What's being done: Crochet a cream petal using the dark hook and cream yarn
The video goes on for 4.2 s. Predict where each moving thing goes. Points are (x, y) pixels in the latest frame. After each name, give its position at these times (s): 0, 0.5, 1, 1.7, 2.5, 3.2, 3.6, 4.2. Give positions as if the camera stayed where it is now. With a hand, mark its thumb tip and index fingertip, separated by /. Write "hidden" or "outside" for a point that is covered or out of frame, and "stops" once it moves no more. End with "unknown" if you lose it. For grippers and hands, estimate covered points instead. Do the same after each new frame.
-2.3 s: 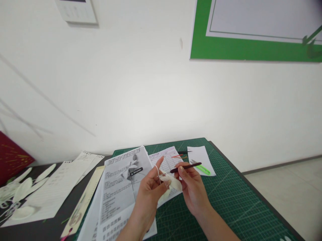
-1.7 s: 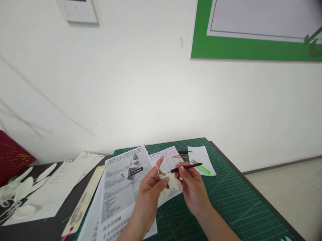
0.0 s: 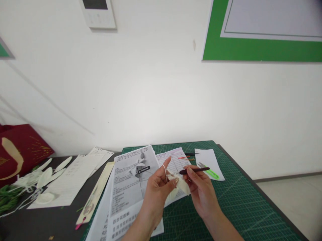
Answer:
dark crochet hook: (192, 171) (194, 170) (196, 173) (198, 168) (197, 169) (205, 173) (204, 203) (189, 206)
cream crochet petal piece with yarn: (179, 185) (178, 183) (177, 182) (179, 183) (179, 184) (179, 183) (174, 181) (171, 180)
left hand: (181, 178)/(171, 156) (181, 177)/(170, 156) (177, 176)/(166, 157) (182, 178)/(172, 159) (181, 181)/(171, 160) (182, 180)/(171, 161) (176, 178)/(165, 159) (169, 175)/(166, 177)
right hand: (189, 169)/(187, 168) (190, 169)/(188, 167) (189, 171)/(186, 170) (194, 165)/(192, 168) (194, 165)/(192, 168) (199, 173)/(195, 177) (189, 195)/(184, 188) (182, 200)/(174, 190)

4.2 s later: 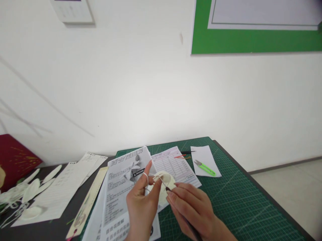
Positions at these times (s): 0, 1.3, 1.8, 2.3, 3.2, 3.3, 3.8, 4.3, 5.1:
dark crochet hook: (182, 212) (192, 208) (197, 175) (187, 176) (190, 181) (189, 181) (191, 179) (193, 181) (197, 189)
cream crochet petal piece with yarn: (164, 183) (163, 187) (167, 187) (166, 187) (166, 190) (166, 190) (166, 190) (165, 202) (162, 213)
left hand: (162, 179)/(158, 181) (165, 179)/(158, 159) (171, 191)/(168, 173) (172, 182)/(164, 167) (169, 186)/(162, 162) (169, 186)/(162, 162) (165, 192)/(163, 168) (160, 209)/(167, 178) (157, 230)/(170, 193)
right hand: (175, 205)/(166, 196) (179, 198)/(171, 195) (190, 173)/(187, 178) (182, 172)/(179, 172) (184, 182)/(181, 179) (184, 181)/(182, 178) (187, 179)/(185, 178) (189, 182)/(187, 183) (195, 194)/(193, 195)

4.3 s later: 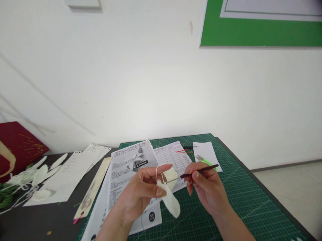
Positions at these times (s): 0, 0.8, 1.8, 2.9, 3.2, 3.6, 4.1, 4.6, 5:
dark crochet hook: (196, 172) (200, 179) (192, 170) (201, 174) (200, 173) (191, 169) (198, 171) (203, 180) (201, 192)
cream crochet petal piece with yarn: (169, 189) (166, 200) (169, 178) (171, 178) (172, 180) (172, 181) (172, 180) (171, 179) (169, 177)
left hand: (164, 196)/(171, 168) (161, 214)/(174, 182) (174, 181)/(171, 162) (175, 186)/(173, 171) (177, 186)/(172, 163) (175, 187)/(171, 162) (175, 187)/(172, 165) (174, 184)/(171, 172) (170, 180)/(168, 163)
right hand: (193, 172)/(190, 173) (199, 183)/(196, 184) (187, 167)/(183, 169) (195, 173)/(192, 175) (195, 171)/(191, 174) (190, 165)/(188, 169) (193, 168)/(192, 173) (193, 180)/(188, 181) (188, 190)/(182, 188)

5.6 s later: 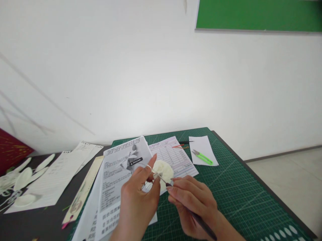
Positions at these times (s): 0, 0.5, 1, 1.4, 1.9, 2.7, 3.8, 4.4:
dark crochet hook: (189, 208) (184, 205) (178, 209) (177, 213) (192, 205) (191, 167) (193, 176) (195, 177)
cream crochet petal piece with yarn: (163, 175) (161, 175) (160, 175) (160, 177) (161, 178) (164, 177) (165, 179) (160, 192)
left hand: (159, 175)/(161, 163) (162, 173)/(153, 159) (160, 172)/(144, 149) (162, 175)/(150, 149) (161, 171)/(149, 146) (167, 187)/(165, 184) (162, 181)/(158, 152) (155, 198)/(163, 163)
right hand: (175, 200)/(165, 196) (175, 197)/(166, 192) (173, 209)/(162, 198) (174, 213)/(162, 201) (177, 195)/(168, 192) (188, 163)/(184, 168) (187, 178)/(185, 176) (192, 180)/(188, 179)

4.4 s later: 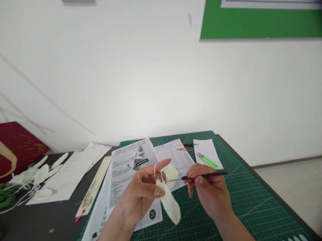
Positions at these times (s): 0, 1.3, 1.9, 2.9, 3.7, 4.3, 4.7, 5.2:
dark crochet hook: (200, 176) (199, 169) (205, 175) (195, 207) (193, 207) (205, 178) (206, 178) (194, 167)
cream crochet petal piece with yarn: (168, 189) (173, 180) (173, 178) (170, 172) (167, 175) (172, 184) (171, 190) (171, 177)
left hand: (163, 193)/(170, 162) (176, 188)/(176, 168) (174, 184)/(175, 183) (170, 174)/(162, 154) (168, 173)/(166, 162) (174, 192)/(174, 173) (174, 204)/(175, 170) (177, 181)/(174, 162)
right hand: (197, 178)/(194, 178) (197, 165)/(194, 170) (199, 174)/(195, 176) (186, 202)/(175, 194) (185, 200)/(174, 193) (198, 180)/(193, 182) (202, 181)/(197, 184) (191, 163)/(188, 167)

